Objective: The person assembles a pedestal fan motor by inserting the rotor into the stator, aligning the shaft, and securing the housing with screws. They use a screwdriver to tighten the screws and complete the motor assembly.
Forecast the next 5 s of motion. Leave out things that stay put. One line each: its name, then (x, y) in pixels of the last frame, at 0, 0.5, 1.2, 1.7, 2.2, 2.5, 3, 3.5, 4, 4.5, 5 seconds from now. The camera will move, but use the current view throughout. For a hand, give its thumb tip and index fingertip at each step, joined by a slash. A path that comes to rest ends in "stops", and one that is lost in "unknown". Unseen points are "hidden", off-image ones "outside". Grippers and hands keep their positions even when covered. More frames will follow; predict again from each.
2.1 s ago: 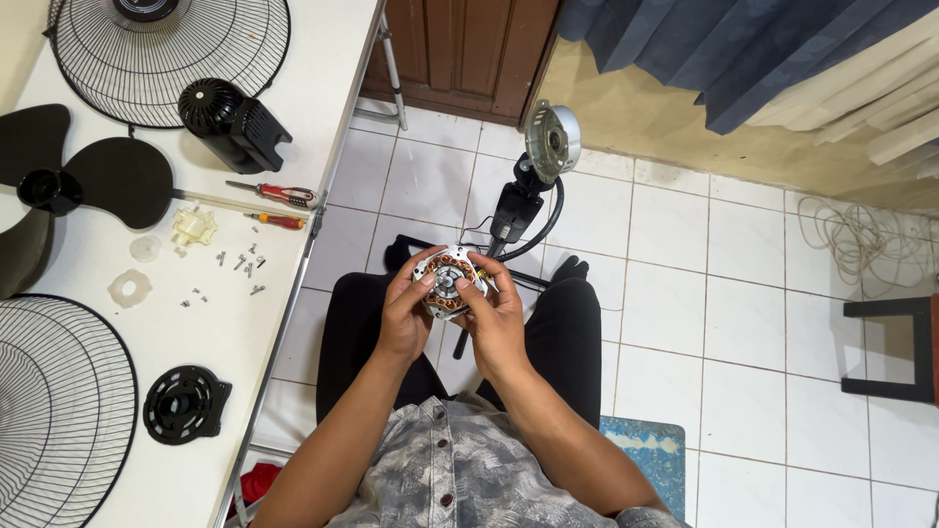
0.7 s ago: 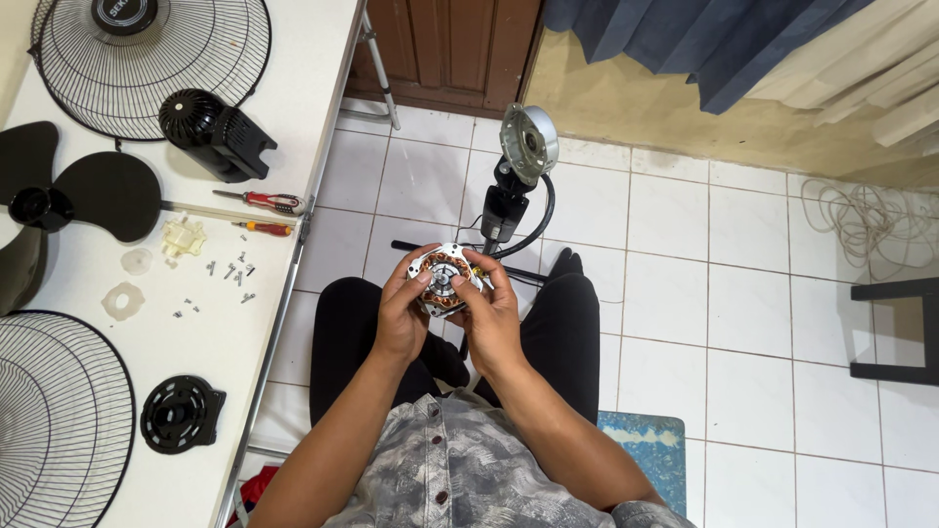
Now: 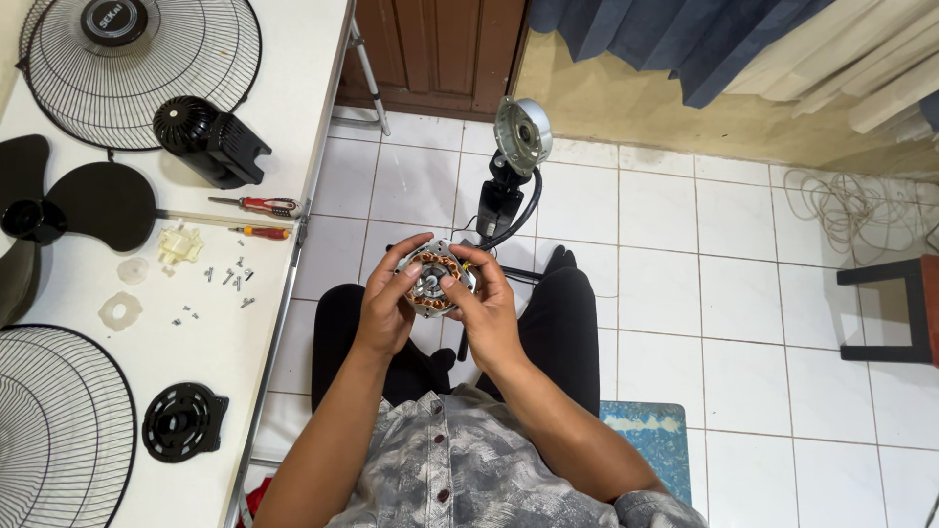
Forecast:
fan motor with copper windings and shaft: (433, 280) (431, 283) (413, 278) (415, 283) (412, 282) (410, 280) (413, 271) (415, 257) (424, 256) (429, 262) (442, 271)
left hand: (415, 267)/(429, 238) (396, 253)/(425, 243) (373, 248)/(403, 239) (381, 251)/(409, 243) (374, 245)/(404, 238) (376, 240)/(405, 239) (400, 232)/(423, 235) (398, 215)/(421, 220) (402, 218)/(429, 217) (411, 222)/(436, 225) (421, 229)/(454, 231)
right hand: (445, 280)/(451, 250) (443, 285)/(447, 254) (451, 267)/(434, 249) (456, 285)/(457, 272) (455, 279)/(454, 261) (449, 284)/(462, 263) (444, 263)/(446, 238) (492, 260)/(487, 232) (500, 218)/(507, 191) (508, 220)/(499, 190) (490, 273)/(480, 212)

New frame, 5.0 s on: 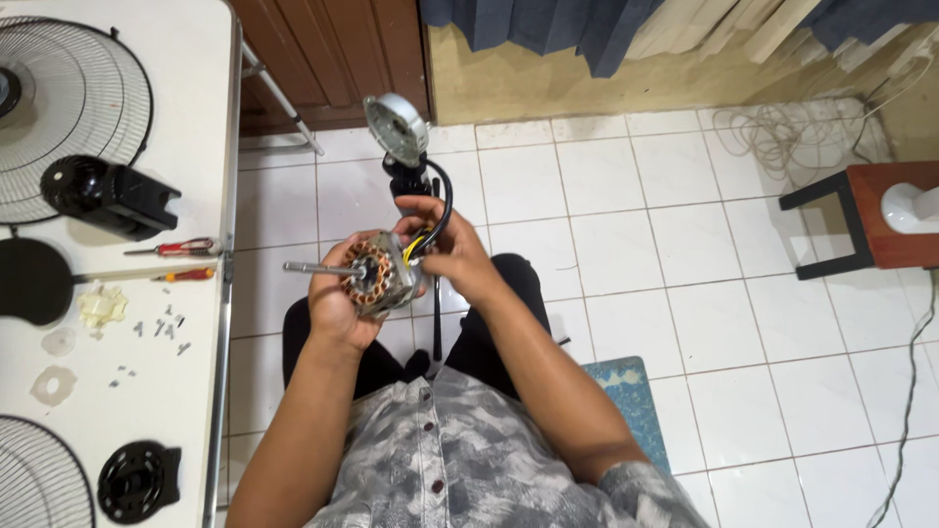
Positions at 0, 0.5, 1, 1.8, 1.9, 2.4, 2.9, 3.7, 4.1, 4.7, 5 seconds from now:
fan motor with copper windings and shaft: (379, 273) (378, 256) (404, 250) (422, 226) (417, 219) (395, 192) (349, 169) (383, 192) (413, 168) (394, 168) (389, 167)
left hand: (349, 236)/(382, 231) (341, 220)/(379, 220) (368, 213)/(400, 215) (373, 203)/(400, 186) (389, 222)/(394, 181) (327, 199)/(378, 159) (279, 173)/(359, 145) (364, 176)/(382, 162) (365, 130)/(407, 156) (343, 152)/(389, 153) (329, 154)/(385, 153)
right hand: (427, 265)/(404, 207) (422, 290)/(452, 192) (400, 307)/(419, 210) (391, 273)/(431, 184) (389, 266)/(426, 184) (381, 236)/(403, 162) (402, 222)/(397, 155) (399, 227)/(416, 156) (429, 203)/(441, 147) (412, 198)/(420, 142) (404, 208)/(417, 139)

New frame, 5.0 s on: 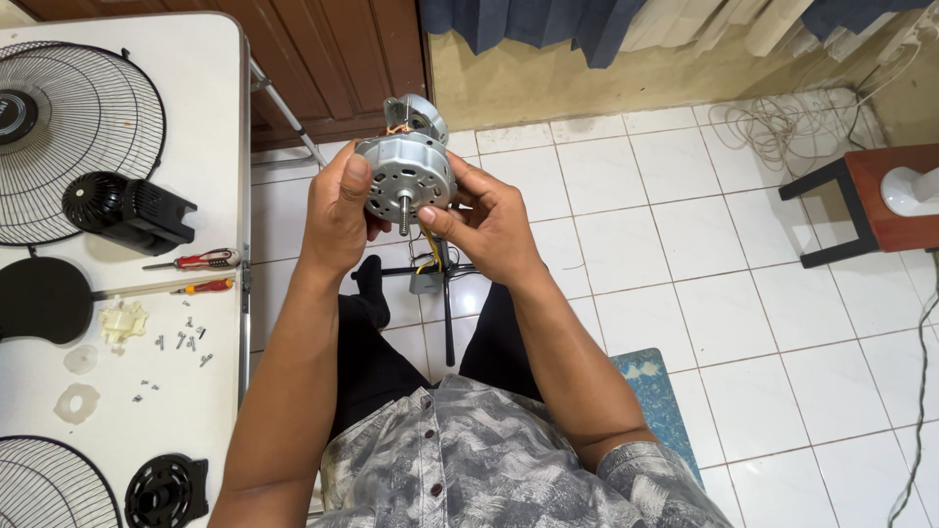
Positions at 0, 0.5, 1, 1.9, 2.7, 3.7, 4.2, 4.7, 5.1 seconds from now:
fan motor with copper windings and shaft: (405, 173) (406, 173) (401, 174) (407, 183) (404, 199) (397, 227) (393, 242) (385, 211) (381, 224)
left hand: (351, 162)/(400, 160) (347, 166)/(402, 160) (344, 160)/(397, 162) (348, 175)/(399, 171) (348, 192)/(404, 196) (397, 251)/(399, 185) (423, 280)/(399, 206) (415, 236)/(379, 174) (422, 249)/(362, 180)
right hand: (421, 213)/(431, 146) (424, 209)/(425, 159) (439, 217)/(429, 153) (425, 208)/(426, 166) (420, 225)/(421, 164) (428, 244)/(406, 196) (430, 256)/(401, 212) (403, 272)/(405, 178) (361, 262)/(391, 181)

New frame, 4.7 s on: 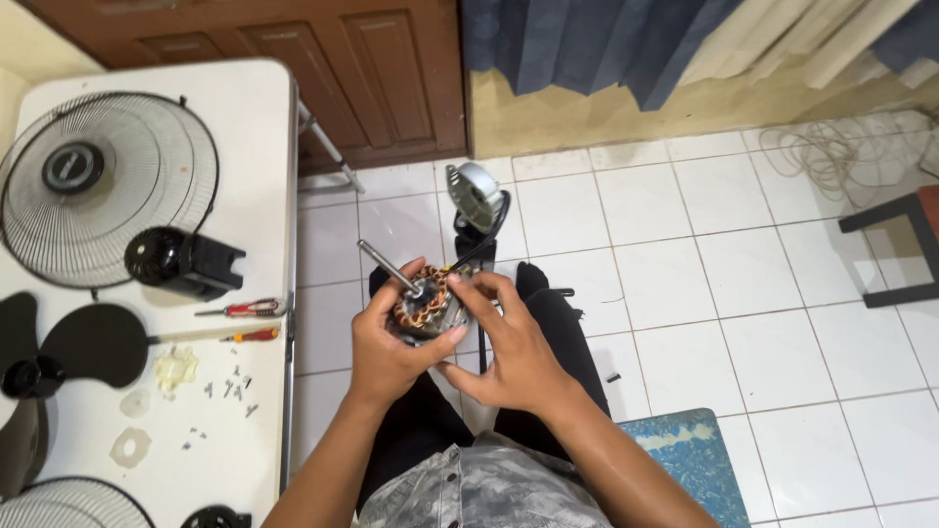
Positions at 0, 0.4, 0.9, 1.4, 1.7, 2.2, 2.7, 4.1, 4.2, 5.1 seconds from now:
fan motor with copper windings and shaft: (430, 305) (425, 315) (401, 325) (387, 328) (394, 330) (457, 338) (535, 325) (528, 302) stops
silver motor housing on fan pedestal: (474, 197) (474, 197) (474, 197) (474, 197) (474, 197) (474, 197) (467, 207) (474, 237) stops
left hand: (460, 331)/(423, 262) (467, 344)/(407, 271) (389, 355)/(367, 304) (377, 356)/(353, 314) (371, 354)/(359, 314) (406, 262)/(401, 230) (478, 194)/(480, 169) (465, 216)/(472, 220) stops
right hand: (447, 367)/(453, 280) (404, 348)/(436, 273) (382, 355)/(406, 290) (367, 362)/(387, 290) (369, 372)/(398, 294) (423, 374)/(466, 298) (497, 359)/(547, 286) (500, 328)/(533, 266) stops

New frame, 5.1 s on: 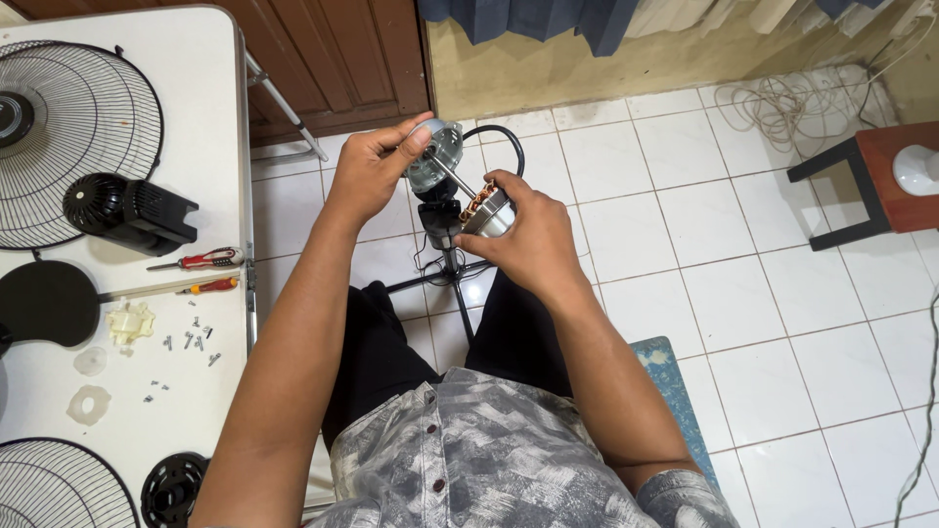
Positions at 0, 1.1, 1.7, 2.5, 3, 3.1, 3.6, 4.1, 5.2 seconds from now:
fan motor with copper windings and shaft: (487, 211) (486, 200) (484, 192) (495, 189) (503, 180) (502, 180) (475, 172) (466, 164) (454, 172)
left hand: (426, 134)/(432, 139) (416, 151)/(426, 152) (416, 150)/(422, 152) (408, 157)/(413, 156) (430, 194)/(413, 137) (434, 200)/(421, 140) (446, 208)/(419, 143) (457, 213)/(427, 142) (433, 209)/(424, 153)
right hand: (460, 245)/(491, 181) (462, 237)/(491, 173) (463, 233)/(485, 167) (478, 231)/(497, 158) (501, 225)/(490, 153) (499, 224)/(486, 150) (479, 217)/(454, 149) (470, 215)/(449, 139) (454, 220)/(447, 120)

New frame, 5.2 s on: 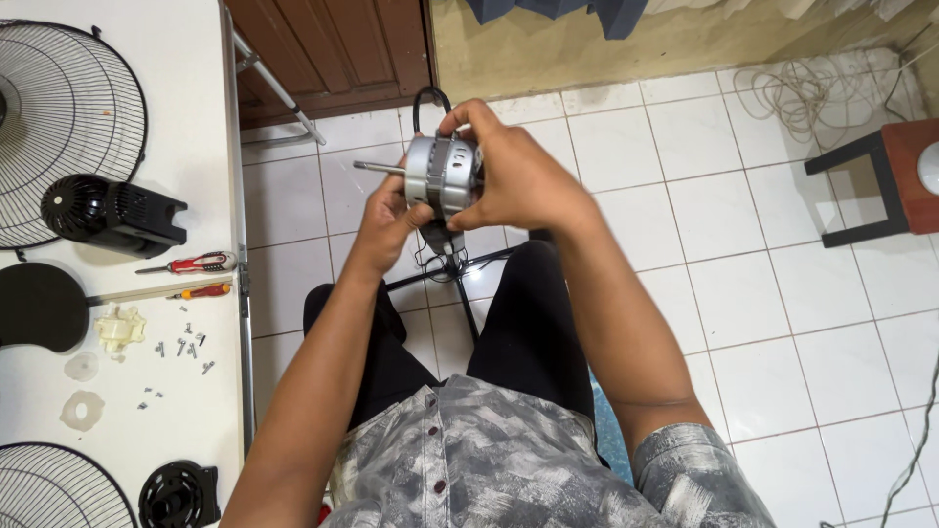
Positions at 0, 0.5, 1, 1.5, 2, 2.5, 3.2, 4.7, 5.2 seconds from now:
fan motor with copper windings and shaft: (450, 175) (442, 159) (442, 155) (433, 159) (438, 169) (441, 170) (440, 169) (434, 160) (438, 169)
silver motor housing on fan pedestal: (421, 172) (411, 149) (418, 137) (419, 128) (431, 136) (432, 135) (425, 140) (428, 130) (432, 137)
left hand: (428, 213)/(420, 150) (410, 185)/(422, 171) (425, 182)/(426, 146) (411, 168)/(403, 133) (409, 173)/(413, 135) (412, 180)/(417, 141) (450, 193)/(420, 122) (435, 183)/(412, 117) (437, 191)/(415, 123)
right hand: (450, 227)/(443, 122) (435, 209)/(464, 125) (425, 189)/(473, 133) (444, 219)/(471, 137) (455, 201)/(476, 149) (454, 198)/(472, 140) (459, 195)/(468, 145) (449, 196)/(465, 132) (450, 206)/(483, 120)

